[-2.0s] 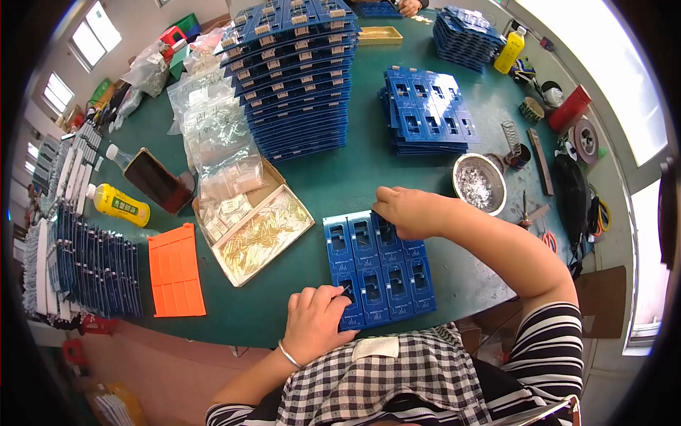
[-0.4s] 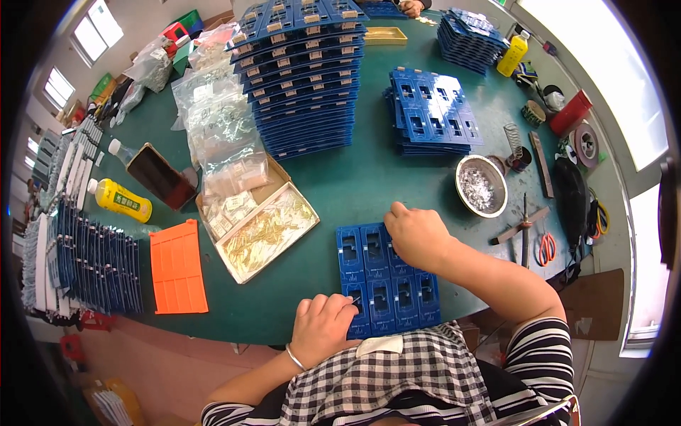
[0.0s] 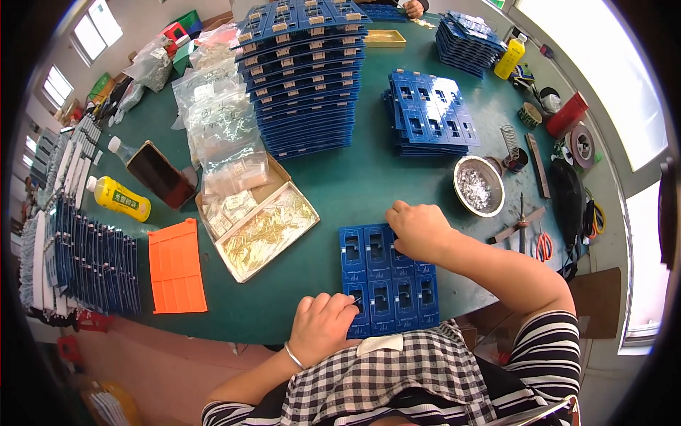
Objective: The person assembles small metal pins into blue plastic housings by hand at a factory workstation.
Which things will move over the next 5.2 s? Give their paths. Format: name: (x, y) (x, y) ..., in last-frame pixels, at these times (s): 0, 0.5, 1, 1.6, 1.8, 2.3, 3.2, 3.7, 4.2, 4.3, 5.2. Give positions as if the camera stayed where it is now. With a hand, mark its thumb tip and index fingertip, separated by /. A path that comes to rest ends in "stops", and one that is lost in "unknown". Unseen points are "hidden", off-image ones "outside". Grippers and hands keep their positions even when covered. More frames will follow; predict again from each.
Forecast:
blue circuit board panel: (389, 276) (391, 277) (391, 274) (372, 135) (428, 75) outside (296, 7) (306, 20) hidden hidden hidden
blue circuit board panel: (432, 108) (432, 108) (432, 108) (432, 108) (432, 108) (432, 108) (432, 108) (429, 108) (452, 112) (446, 183) (478, 284)
thin solder wire: (354, 301) (356, 301) (357, 296) (321, 186) (284, 60) hidden hidden hidden hidden hidden hidden
left hand: (356, 340)/(353, 312) (352, 342)/(354, 313) (355, 337)/(356, 309) (311, 261)/(300, 217) (321, 181)/(321, 107) outside (250, 38)/(244, 17) (138, 174)/(157, 150) (280, 279)/(295, 271) (294, 279)/(310, 270) (392, 291)/(412, 286)
right hand: (399, 241)/(398, 223) (404, 243)/(400, 222) (428, 238)/(419, 215) (492, 165)/(473, 120) (526, 114)/(511, 69) outside outside (445, 149)/(431, 114) (519, 102)/(511, 85) (519, 142)/(504, 124) (425, 279)/(394, 251)

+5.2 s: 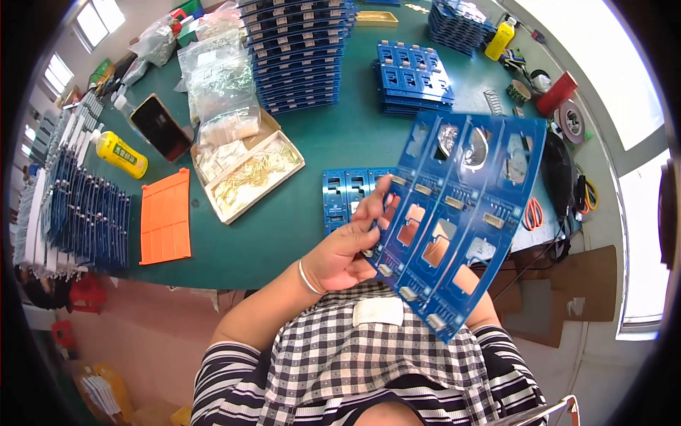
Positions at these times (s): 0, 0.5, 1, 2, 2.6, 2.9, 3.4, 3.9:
blue circuit board panel: (458, 213) (388, 202) (369, 220) (372, 221) (372, 216) (371, 216) stops
thin solder wire: hidden hidden hidden hidden hidden (334, 285) (273, 229) (357, 252)
left hand: (372, 228)/(392, 225) (340, 260)/(351, 234) (331, 278)/(320, 232) (332, 289)/(318, 236) (346, 293)/(347, 253) (345, 291)/(348, 254) (281, 239)/(293, 235) (350, 269)/(353, 272)
right hand: (402, 207)/(373, 184) (432, 208)/(427, 205) (407, 241)/(421, 206) (413, 277)/(426, 229) (425, 267)/(430, 230) (425, 267)/(430, 234) (378, 258)/(376, 210) (357, 256)/(368, 253)

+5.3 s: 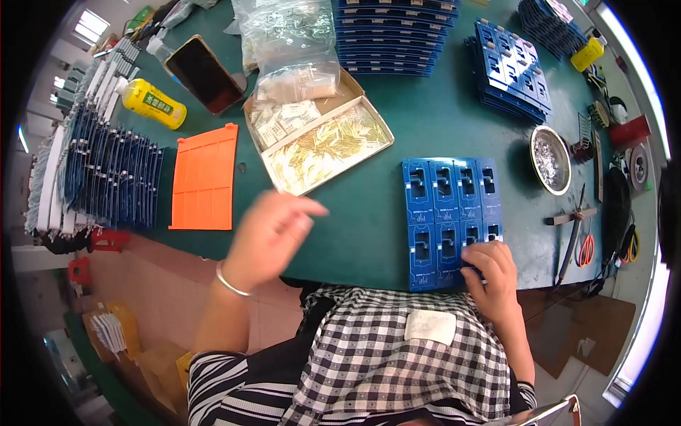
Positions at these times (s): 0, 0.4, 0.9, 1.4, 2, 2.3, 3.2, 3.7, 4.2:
blue circuit board panel: (453, 220) (453, 220) (453, 220) (443, 207) (444, 187) (431, 177) (431, 181) (435, 191) (435, 199)
thin solder wire: hidden (403, 286) hidden hidden (395, 187) hidden hidden (389, 202) hidden
left hand: (311, 231)/(322, 222) (388, 305)/(399, 307) (317, 233)/(334, 233) (402, 287)/(407, 248) (391, 232)/(407, 210) (386, 223)/(403, 202) (387, 232)/(402, 209) (386, 242)/(395, 221) (402, 269)/(404, 211)
right hand: (460, 267)/(463, 258) (423, 283)/(418, 274) (484, 254)/(488, 236) (471, 272)/(465, 244) (476, 235)/(466, 204) (462, 224)/(449, 199) (459, 234)/(446, 211) (461, 245)/(448, 220) (457, 253)/(487, 203)

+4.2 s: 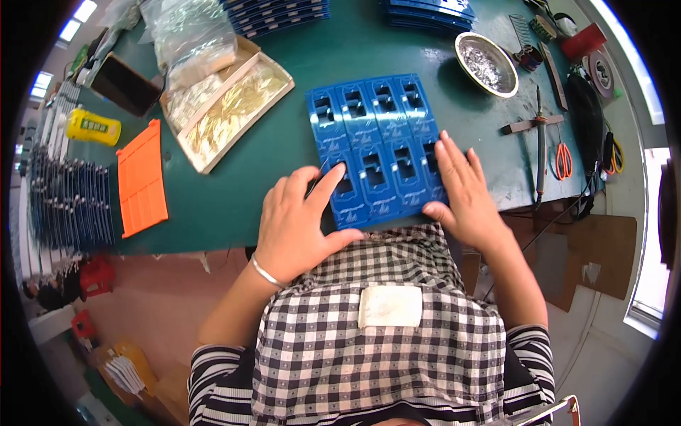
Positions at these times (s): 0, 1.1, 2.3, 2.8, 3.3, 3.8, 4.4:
blue circuit board panel: (378, 149) (399, 170) (399, 170) (399, 170) (399, 170) hidden hidden
thin solder wire: hidden (227, 238) (149, 199) hidden hidden hidden hidden
left hand: (356, 237)/(341, 168) (220, 162)/(226, 140) (96, 41)/(110, 27) unknown
right hand: (421, 209)/(442, 143) (453, 234)/(463, 196) (510, 89)/(494, 86) unknown

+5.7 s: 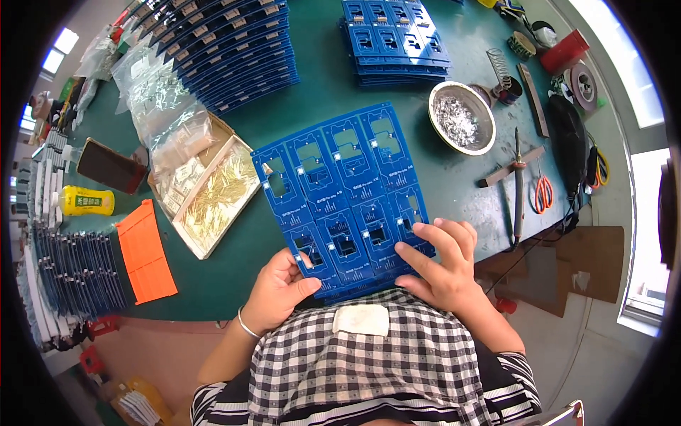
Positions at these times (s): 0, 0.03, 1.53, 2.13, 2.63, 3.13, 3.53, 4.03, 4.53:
blue circuit board panel: (343, 202) (342, 202) (345, 202) (348, 208) (352, 198) (357, 211) stops
left hand: (317, 283)/(309, 268) (316, 284)/(309, 268) (316, 284)/(309, 268) (315, 282)/(309, 267) (313, 288)/(307, 272) (326, 286)/(318, 260) (319, 288)/(301, 241) (203, 219)/(200, 204) (208, 215)/(205, 210)
right hand: (397, 281)/(402, 250) (395, 283)/(401, 250) (417, 264)/(427, 226) (407, 265)/(420, 215) (432, 256)/(422, 202) (409, 247)/(419, 204) (408, 245)/(419, 207) (410, 246)/(421, 210) (435, 235)/(444, 200)

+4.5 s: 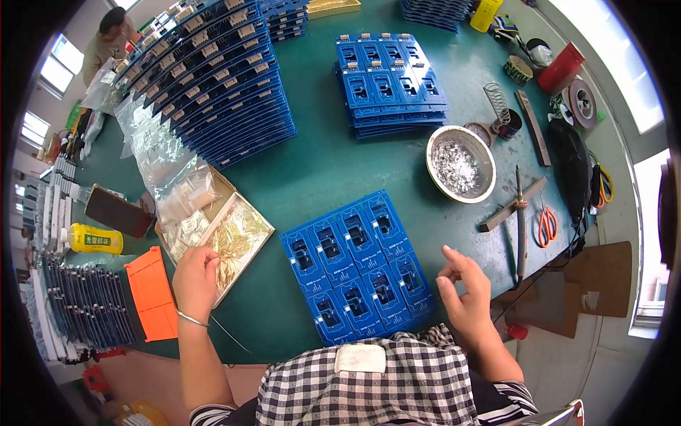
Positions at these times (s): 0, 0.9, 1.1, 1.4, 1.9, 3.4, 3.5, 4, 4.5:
thin solder wire: (230, 335) hidden hidden hidden (320, 281) (322, 278) (323, 277) hidden hidden
small brass pins: (219, 257) (319, 315) (370, 333) (402, 291) (406, 287) hidden hidden hidden hidden
left hand: (215, 263)/(211, 258) (309, 322)/(309, 307) (363, 344)/(360, 323) (361, 329)/(354, 321) (335, 316)/(330, 309) (330, 311)/(325, 305) (329, 310)/(324, 302) (353, 308)/(347, 299) (355, 314)/(350, 310)
right hand: (436, 283)/(444, 249) (398, 320)/(391, 305) (379, 341)/(370, 334) (413, 307)/(415, 304) (413, 285)/(412, 282) (406, 295)/(396, 282) (410, 295)/(398, 281) (535, 251)/(515, 233) (532, 247)/(520, 232)

